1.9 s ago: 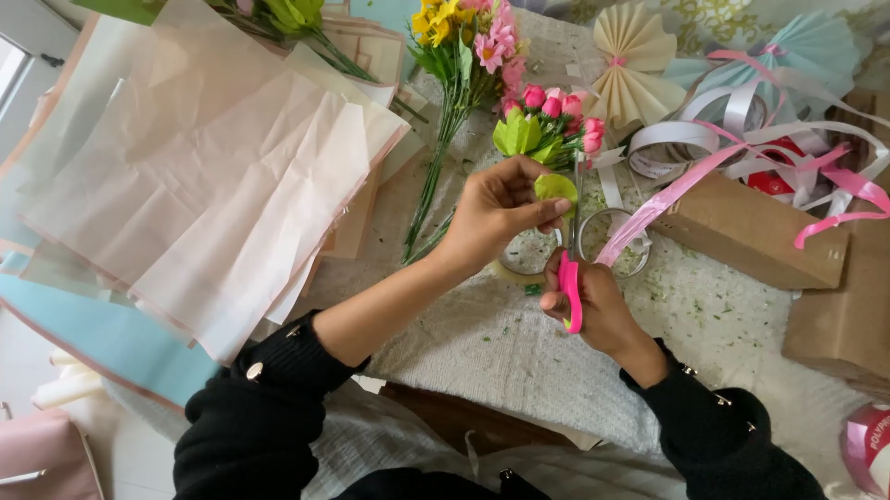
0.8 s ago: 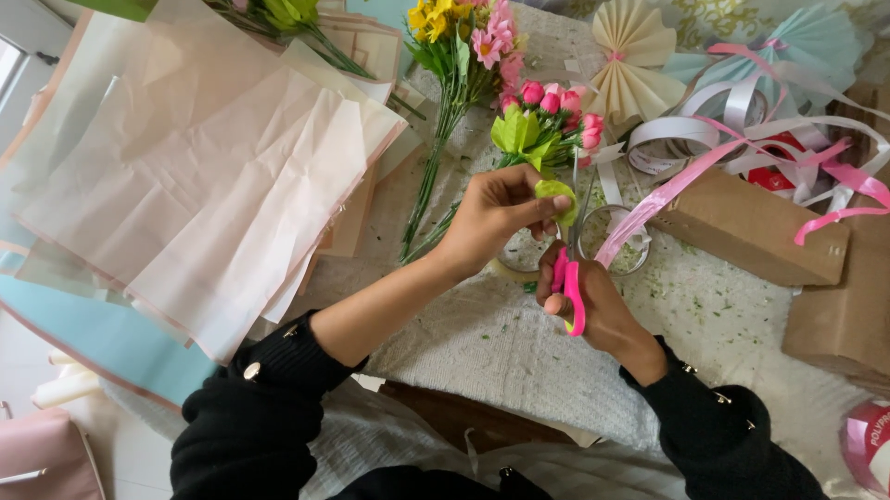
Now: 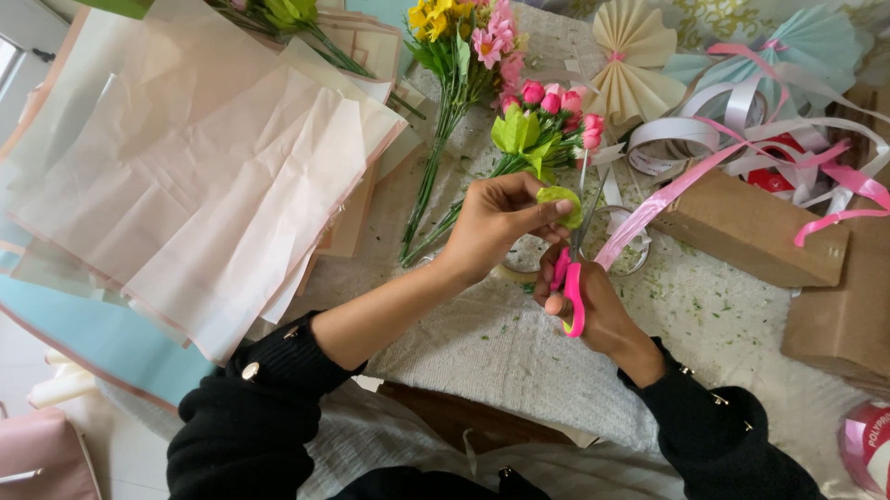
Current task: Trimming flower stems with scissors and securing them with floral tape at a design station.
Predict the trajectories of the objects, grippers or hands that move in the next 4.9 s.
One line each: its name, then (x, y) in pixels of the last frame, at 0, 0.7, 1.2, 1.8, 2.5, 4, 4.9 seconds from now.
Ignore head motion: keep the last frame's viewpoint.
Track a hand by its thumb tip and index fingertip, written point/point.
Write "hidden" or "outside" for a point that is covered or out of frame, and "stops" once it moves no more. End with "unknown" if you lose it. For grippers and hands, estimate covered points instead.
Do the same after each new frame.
small green artificial leaf: (562, 204) (558, 197) (557, 195) (554, 193) (551, 189) (569, 213) (569, 212)
left hand: (566, 205)/(558, 210) (561, 199)/(557, 202) (559, 196)/(557, 199) (555, 196)/(552, 197) (550, 189)/(549, 185) (567, 208)/(566, 207) (567, 207)/(563, 206)
right hand: (545, 313)/(546, 277) (537, 303)/(550, 283) (533, 295)/(550, 286) (529, 298)/(551, 292) (530, 296)/(555, 292) (554, 318)/(549, 287) (549, 304)/(555, 283)

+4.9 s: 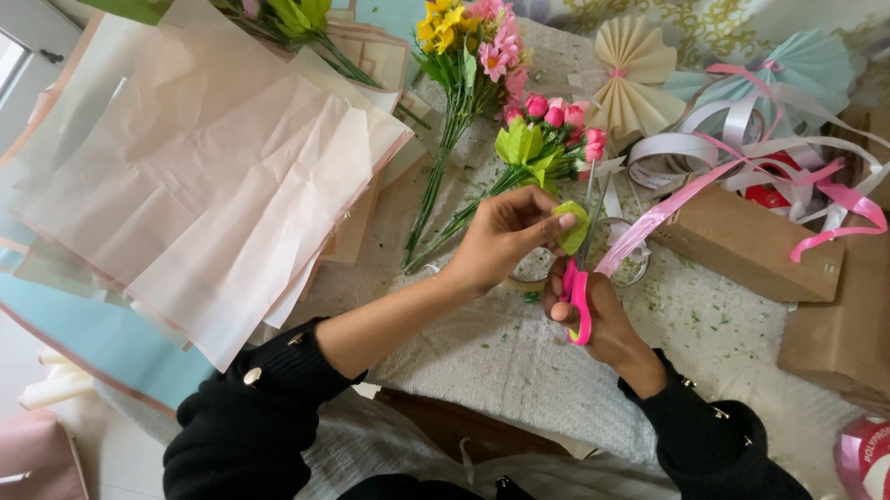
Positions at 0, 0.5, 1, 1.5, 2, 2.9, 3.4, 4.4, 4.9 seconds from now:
pink-handled scissors: (580, 257) (578, 257) (575, 262) (570, 261) (568, 260) (560, 264) (561, 262) stops
small green artificial leaf: (572, 225) (568, 224) (563, 226) (558, 221) (553, 221) (539, 220) (539, 214) (555, 242) (550, 242)
left hand: (570, 219)/(566, 218) (567, 218)/(564, 218) (564, 220)/(562, 220) (562, 216)/(560, 214) (561, 217)/(559, 214) (548, 216)/(549, 214) (546, 205)/(549, 209) (565, 234)/(568, 234) (560, 230)/(562, 232)
right hand: (551, 315)/(556, 295) (541, 313)/(553, 298) (539, 314)/(555, 302) (537, 314)/(556, 304) (532, 312)/(556, 308) (530, 313)/(557, 314) (529, 316)/(558, 315) (545, 333)/(552, 308) (538, 328)/(551, 310)

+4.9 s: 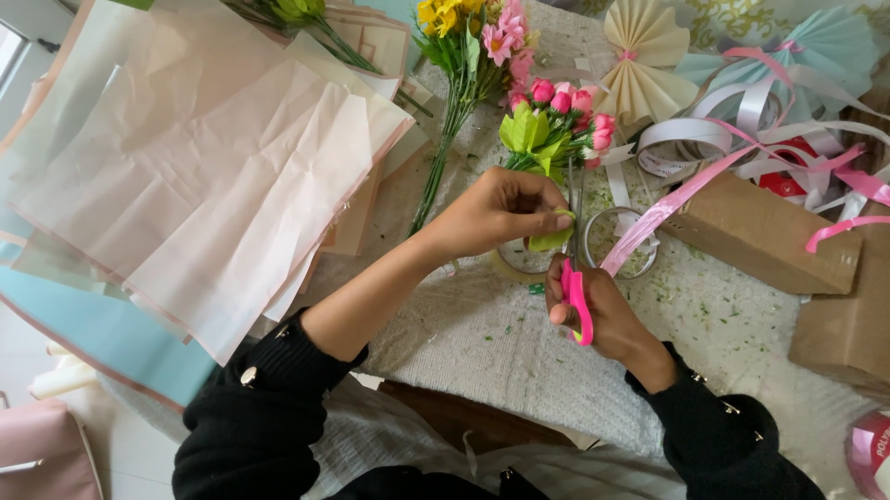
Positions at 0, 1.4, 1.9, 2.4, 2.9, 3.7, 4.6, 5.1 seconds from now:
small green artificial leaf: (555, 232) (546, 199) (574, 218) stops
left hand: (565, 220)/(567, 222) (554, 204)/(558, 197) (576, 220)/(575, 218) (573, 216)/(573, 213) stops

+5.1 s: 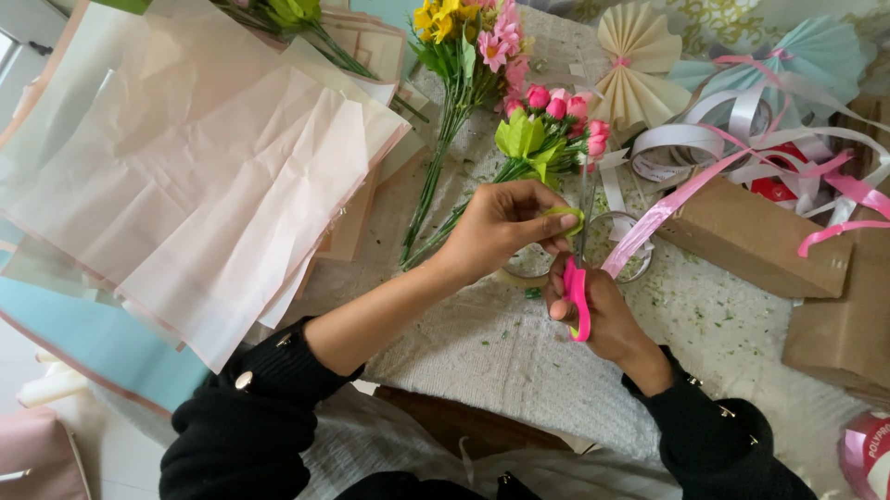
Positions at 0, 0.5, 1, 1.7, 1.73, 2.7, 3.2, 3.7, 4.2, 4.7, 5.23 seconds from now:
small green artificial leaf: (567, 219) (566, 215) (563, 227) (556, 224) (556, 224) (545, 213) (545, 207) (546, 202) (543, 198) (559, 200) (568, 218)
left hand: (570, 222)/(571, 215) (567, 218)/(571, 208) (566, 230)/(572, 222) (560, 226)/(563, 223) (559, 226)/(563, 222) (554, 226)/(547, 192) (553, 222)/(542, 184) (550, 216)/(541, 176) (546, 199)/(538, 167) (557, 210)/(557, 213) (564, 225)/(563, 231)
right hand: (544, 312)/(555, 294) (543, 306)/(560, 296) (551, 330)/(558, 301) (547, 333)/(557, 305) (547, 331)/(558, 304) (538, 318)/(559, 301) (537, 317)/(561, 303) (535, 311)/(563, 302) (534, 309)/(561, 305) (536, 313)/(558, 301) (545, 312)/(561, 297)

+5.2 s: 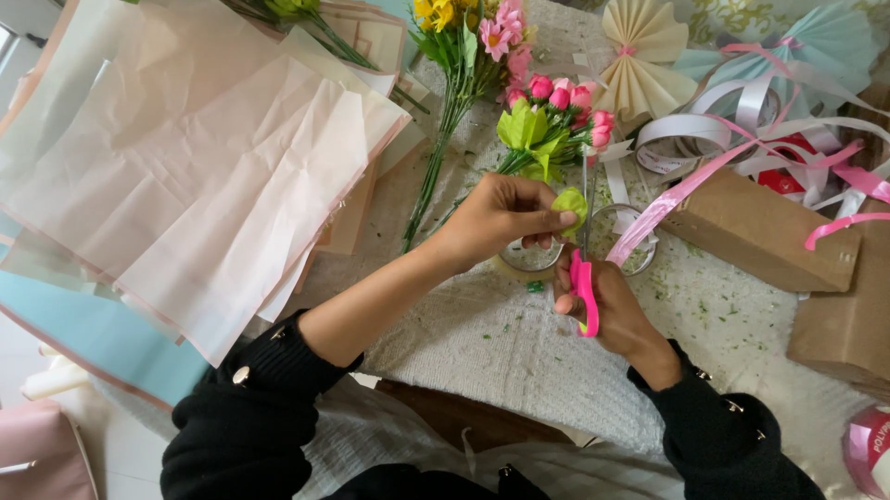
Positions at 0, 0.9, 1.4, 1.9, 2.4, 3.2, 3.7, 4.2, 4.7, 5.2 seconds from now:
small green artificial leaf: (570, 211) (562, 200) (559, 200) (557, 201) (568, 219) (571, 235) (569, 228) (570, 231) (568, 230) (564, 225)
left hand: (567, 219)/(565, 224) (559, 217)/(557, 219) (558, 216)/(556, 219) (556, 216)/(554, 219) (565, 232)/(560, 238) (567, 247)/(567, 251) (566, 240)/(565, 245) (568, 242)/(565, 246) (566, 241)/(564, 248) (561, 235)/(561, 240)
right hand: (547, 307)/(563, 291) (542, 302)/(566, 296) (542, 301)/(569, 297) (540, 300)/(566, 300) (570, 331)/(565, 302) (561, 311)/(566, 289) (565, 304)/(570, 288) (558, 313)/(564, 291) (552, 311)/(565, 293) (553, 297)/(573, 292)

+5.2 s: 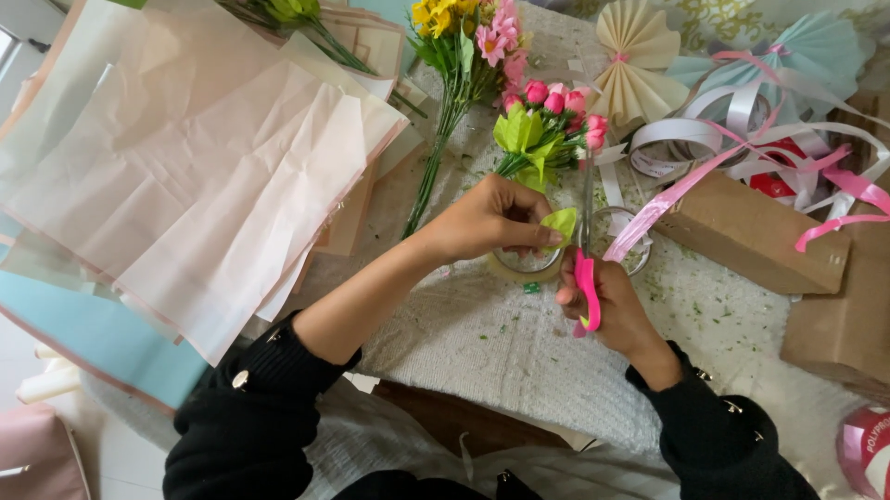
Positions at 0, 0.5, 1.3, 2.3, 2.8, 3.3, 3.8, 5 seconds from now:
pink-handled scissors: (584, 244) (626, 230) (644, 217) (652, 218) (658, 220) (577, 252) (574, 257) (657, 216)
small green artificial leaf: (560, 225) (564, 211) (580, 231) (573, 243) (573, 219) (556, 194) (564, 206) (587, 247)
left hand: (557, 235)/(557, 240) (560, 222)/(561, 212) (570, 226)/(578, 225) (562, 217)/(580, 223) (571, 222)/(570, 213) (555, 199)/(549, 202) (562, 209)/(551, 213) (580, 236)/(585, 238)
right hand: (550, 297)/(570, 292) (564, 254)/(563, 241) (580, 248)/(593, 257) (583, 245)/(589, 246) (588, 240)/(595, 252) (532, 302)/(550, 301) (528, 308)/(543, 271) (598, 245)/(594, 244)

